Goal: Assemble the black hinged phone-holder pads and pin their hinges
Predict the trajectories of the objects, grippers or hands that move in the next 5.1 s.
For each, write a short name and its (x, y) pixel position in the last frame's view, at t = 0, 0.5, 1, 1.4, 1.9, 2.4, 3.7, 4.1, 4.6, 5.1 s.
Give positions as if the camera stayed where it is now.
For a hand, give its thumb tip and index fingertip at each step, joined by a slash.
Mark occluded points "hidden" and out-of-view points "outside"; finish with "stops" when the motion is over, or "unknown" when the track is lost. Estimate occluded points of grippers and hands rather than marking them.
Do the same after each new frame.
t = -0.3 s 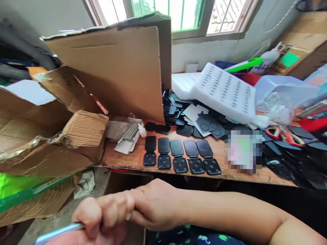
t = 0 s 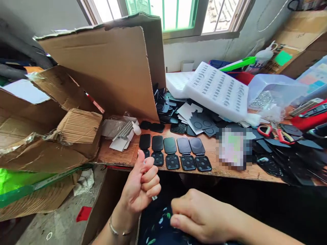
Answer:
silver stack of disc magnets: (88, 177) (117, 151) (97, 130) (100, 162) (186, 170) (224, 155) (201, 155) (210, 151) (208, 154) (209, 156)
silver stack of disc magnets: hidden (206, 180) (134, 164) hidden hidden hidden hidden hidden hidden hidden
left hand: (145, 152)/(144, 175) (123, 151)/(121, 154) (105, 135)/(107, 130) (99, 156)/(100, 150) (192, 175)/(192, 166) (203, 171)/(204, 151) (201, 170)/(203, 151) (200, 171)/(202, 150) (200, 171)/(200, 149) unknown
right hand: (171, 224)/(183, 227) (199, 181)/(195, 183) (133, 164)/(133, 166) (117, 138)/(117, 138) (181, 179)/(178, 182) (215, 158)/(213, 157) (198, 156)/(195, 157) (202, 157)/(201, 159) (201, 159)/(202, 161) (202, 159)/(202, 162)

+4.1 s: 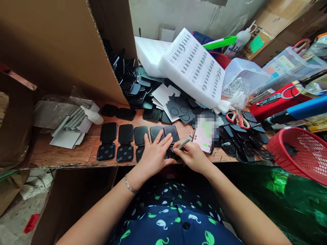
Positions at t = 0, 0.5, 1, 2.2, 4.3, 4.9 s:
silver stack of disc magnets: (184, 143) (181, 146) (182, 148) (183, 153) (181, 156) (178, 157)
right hand: (175, 149)/(174, 152) (174, 152)/(175, 154) (176, 151)/(175, 154) (174, 158)/(173, 161) stops

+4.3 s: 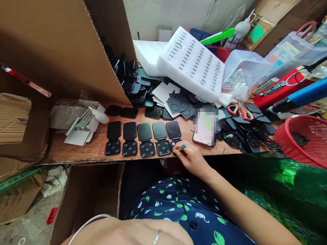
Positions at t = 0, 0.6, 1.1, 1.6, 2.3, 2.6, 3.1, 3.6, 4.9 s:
silver stack of disc magnets: (182, 147) (179, 149) (181, 148) (206, 139) (168, 136) (173, 134) (168, 137) (165, 142) (160, 147)
right hand: (175, 151)/(174, 153) (174, 151)/(173, 154) (174, 151)/(173, 154) (188, 147)/(188, 148) (163, 144)/(164, 146) (163, 141)/(162, 142) (159, 144)/(161, 146) (160, 146)/(160, 149) (157, 153)/(158, 157)

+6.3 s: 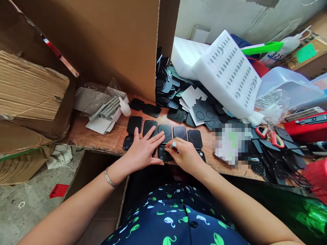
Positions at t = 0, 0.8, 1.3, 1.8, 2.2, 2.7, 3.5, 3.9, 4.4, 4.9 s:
silver stack of disc magnets: (173, 146) (178, 145) (174, 145) (171, 146) (166, 149) (169, 148) (174, 154) (174, 153) (170, 162) (191, 140)
right hand: (167, 148)/(166, 150) (166, 151)/(167, 154) (168, 147)/(167, 150) (163, 149)/(163, 150) (159, 153)/(161, 156) (162, 153)/(163, 156) (168, 156)/(167, 159) (166, 159)/(167, 161) (163, 162)/(166, 164) (179, 142)/(180, 142)

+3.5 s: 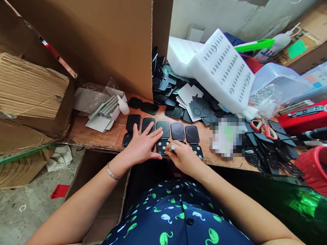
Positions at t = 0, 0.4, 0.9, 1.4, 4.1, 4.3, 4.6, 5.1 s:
silver stack of disc magnets: (172, 148) (171, 147) (168, 154) (186, 133) (151, 133) (151, 134) (152, 135) (148, 131)
left hand: (161, 156)/(166, 133) (159, 155)/(166, 134) (158, 156)/(166, 133) (147, 152)/(151, 126) (154, 137)/(157, 136) (153, 138)/(157, 136) (149, 148)/(155, 139) (145, 150)/(149, 132)
right hand: (166, 150)/(165, 153) (164, 153)/(164, 155) (160, 155)/(164, 157) (175, 135)/(176, 136) unknown

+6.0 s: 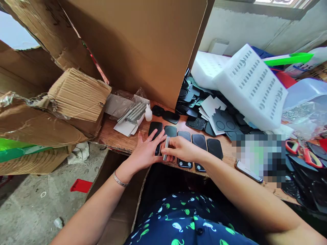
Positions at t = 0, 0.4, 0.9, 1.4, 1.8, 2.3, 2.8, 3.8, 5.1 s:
silver stack of disc magnets: (166, 148) (169, 147) (176, 150) (183, 144) (164, 147) (171, 147) (164, 160) (153, 148) (158, 142)
left hand: (165, 158)/(167, 131) (165, 160)/(172, 140) unknown
right hand: (160, 148)/(164, 151) (166, 150)/(165, 154) (171, 154)/(171, 156) (173, 151)/(173, 153) (161, 154)/(162, 158) (164, 153)/(163, 155) (157, 162)/(160, 165) (145, 146)/(151, 149) (153, 147)/(154, 150)

